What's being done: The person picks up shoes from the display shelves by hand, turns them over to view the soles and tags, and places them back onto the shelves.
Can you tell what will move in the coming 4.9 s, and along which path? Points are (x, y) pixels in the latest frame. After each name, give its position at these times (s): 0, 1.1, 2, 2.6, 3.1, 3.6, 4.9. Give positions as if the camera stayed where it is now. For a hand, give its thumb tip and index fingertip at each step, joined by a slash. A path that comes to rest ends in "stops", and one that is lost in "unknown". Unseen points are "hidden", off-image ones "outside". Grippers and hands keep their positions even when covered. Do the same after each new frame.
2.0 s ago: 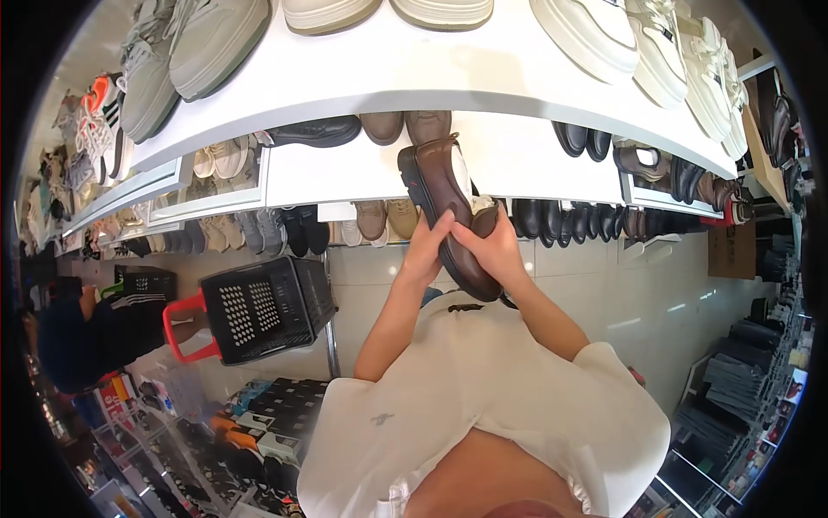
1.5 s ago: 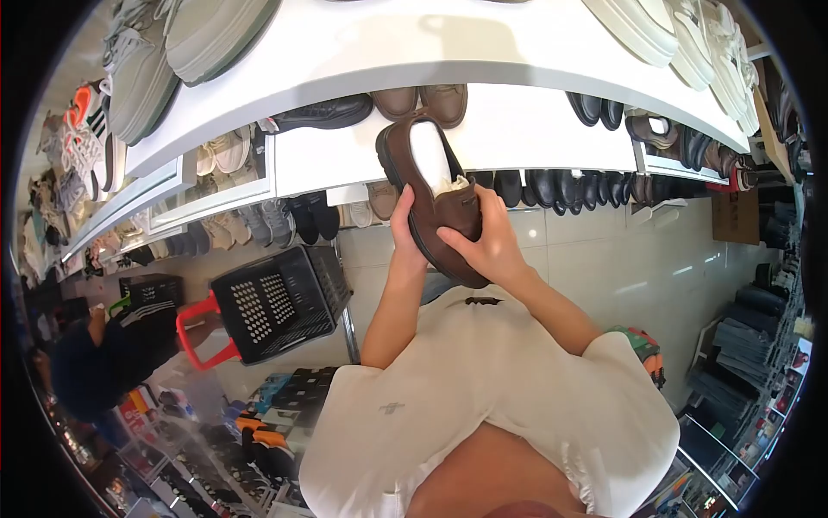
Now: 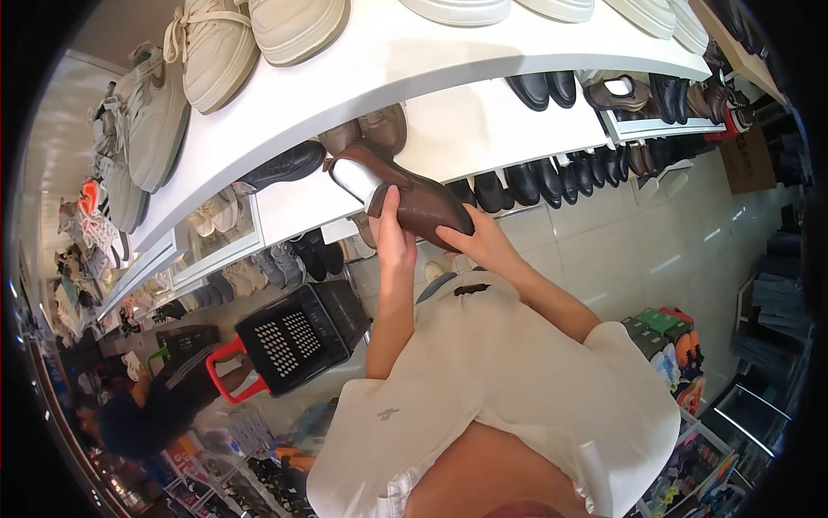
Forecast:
brown leather loafer: (404, 198) (483, 109) (455, 93) stops
beige lace-up sneaker: (217, 54) (217, 54) (217, 54) (191, 39) (181, 46) (197, 39) (213, 44)
beige lace-up sneaker: (298, 26) (298, 26) (298, 26) outside outside outside outside
left hand: (391, 191)/(392, 180) (424, 263)/(421, 265) (410, 268)/(411, 263) (249, 53)/(177, 67) (221, 63)/(165, 87) (249, 64)/(172, 80) (464, 26)/outside
right hand: (440, 236)/(442, 216) (515, 112)/(507, 112) (488, 156)/(492, 152) (256, 69)/outside (241, 58)/outside (266, 60)/outside outside

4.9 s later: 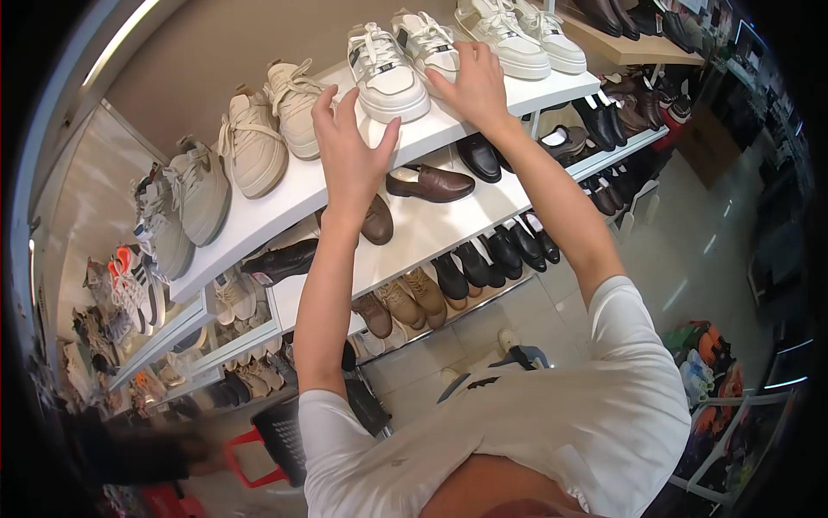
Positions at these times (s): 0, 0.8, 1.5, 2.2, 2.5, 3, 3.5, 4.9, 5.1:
white sneaker with beige side panels: (505, 36) (505, 36) (500, 34) (574, 125) (592, 160) (578, 193) (583, 207) (580, 141) (580, 98)
left hand: (393, 120)/(347, 87) (436, 93)/(401, 64) (423, 82)/(383, 72) (623, 144)/(564, 126) (653, 173)/(599, 156) (613, 198)/(561, 191) (576, 220)/(559, 201) (570, 174)/(565, 158) (552, 197)/(550, 188)
right hand: (433, 74)/(456, 45) (451, 71)/(468, 47) (508, 64)/(537, 36) (644, 188)/(615, 160) (636, 189)/(607, 192) (617, 243)/(614, 202) (630, 237)/(641, 186) (640, 194)/(617, 160) (653, 147)/(627, 120)

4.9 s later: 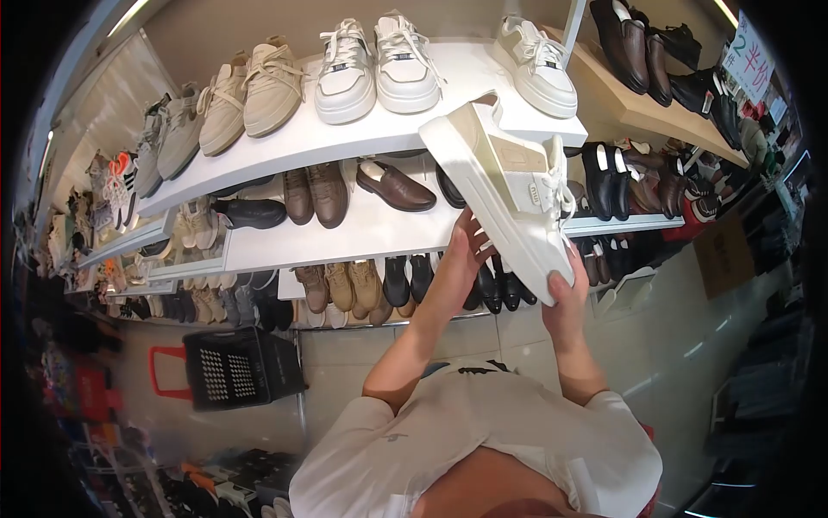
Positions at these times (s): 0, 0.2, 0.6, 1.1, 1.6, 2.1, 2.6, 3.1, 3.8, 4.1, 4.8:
white sneaker with beige side panels: (507, 192) (522, 141) (487, 41) (481, 50) (490, 58) (496, 51) (494, 57) (494, 56) (490, 53) (482, 58) (482, 58)
left hand: (455, 225)/(482, 206) (447, 243)/(465, 233) (436, 279)/(445, 273) (416, 298)/(424, 294) (455, 265)/(455, 238) (533, 104)/(502, 56) (523, 101)/(491, 58) (521, 99)/(488, 57) (530, 96)/(483, 56) (477, 230)/(462, 214) (290, 359)/(293, 355)
right hand: (550, 278)/(557, 229) (582, 227)/(580, 184) (489, 67)/(531, 53) (479, 81)/(506, 61) (547, 74)/(579, 70) (529, 89)/(561, 73) (530, 86)/(562, 71) (534, 88)/(565, 72) (527, 85)/(559, 70) (541, 77)/(563, 66) (188, 182)/(200, 186)

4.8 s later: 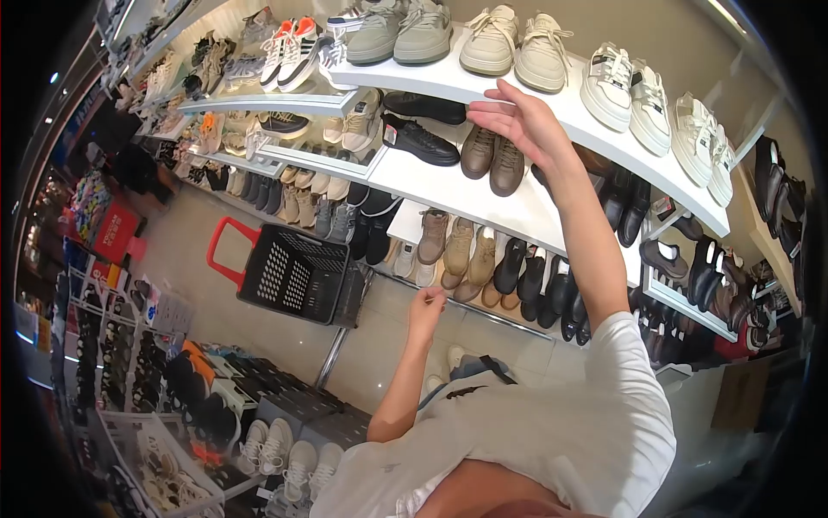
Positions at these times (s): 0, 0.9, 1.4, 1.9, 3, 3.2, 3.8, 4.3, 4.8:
grey lace-up sneaker: (423, 32) (423, 32) (420, 27) (423, 26) (406, 143) (411, 149) (397, 115) (426, 23) (437, 36)
left hand: (439, 293)/(439, 291) (362, 91)/(342, 71) (380, 54)/(365, 28) (375, 48)/(355, 28) (357, 159)/(395, 101) (365, 162)/(400, 102) (329, 85)/(391, 73) (380, 48)/(360, 24) (380, 50)/(363, 26)
right hand: (506, 81)/(491, 91) (400, 52)/(425, 55) (386, 48)/(412, 28) (399, 36)/(426, 23) (386, 174)/(434, 153) (393, 178)/(434, 157) (348, 174)/(402, 129) (391, 25)/(443, 17) (407, 36)/(452, 30)

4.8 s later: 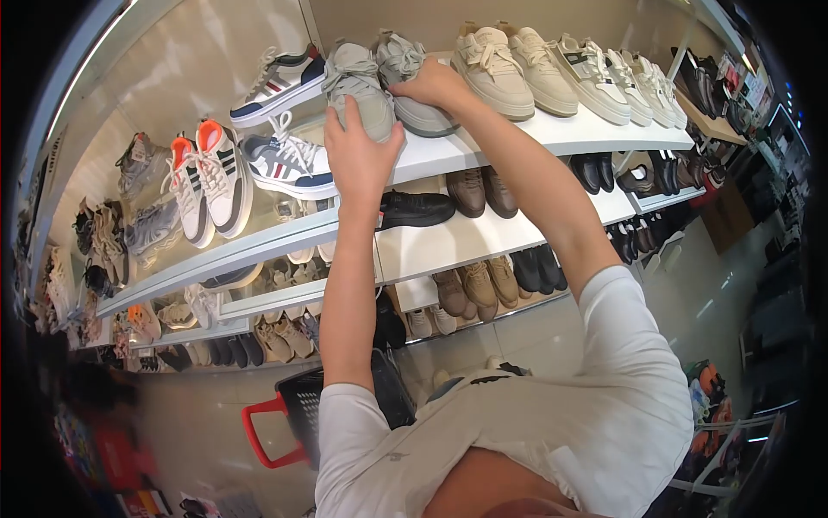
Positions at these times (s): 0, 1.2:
grey lace-up sneaker: (358, 91) (347, 104)
left hand: (397, 128)/(349, 97) (472, 373)/(464, 373)
right hand: (395, 96)/(434, 71) (580, 347)/(582, 343)

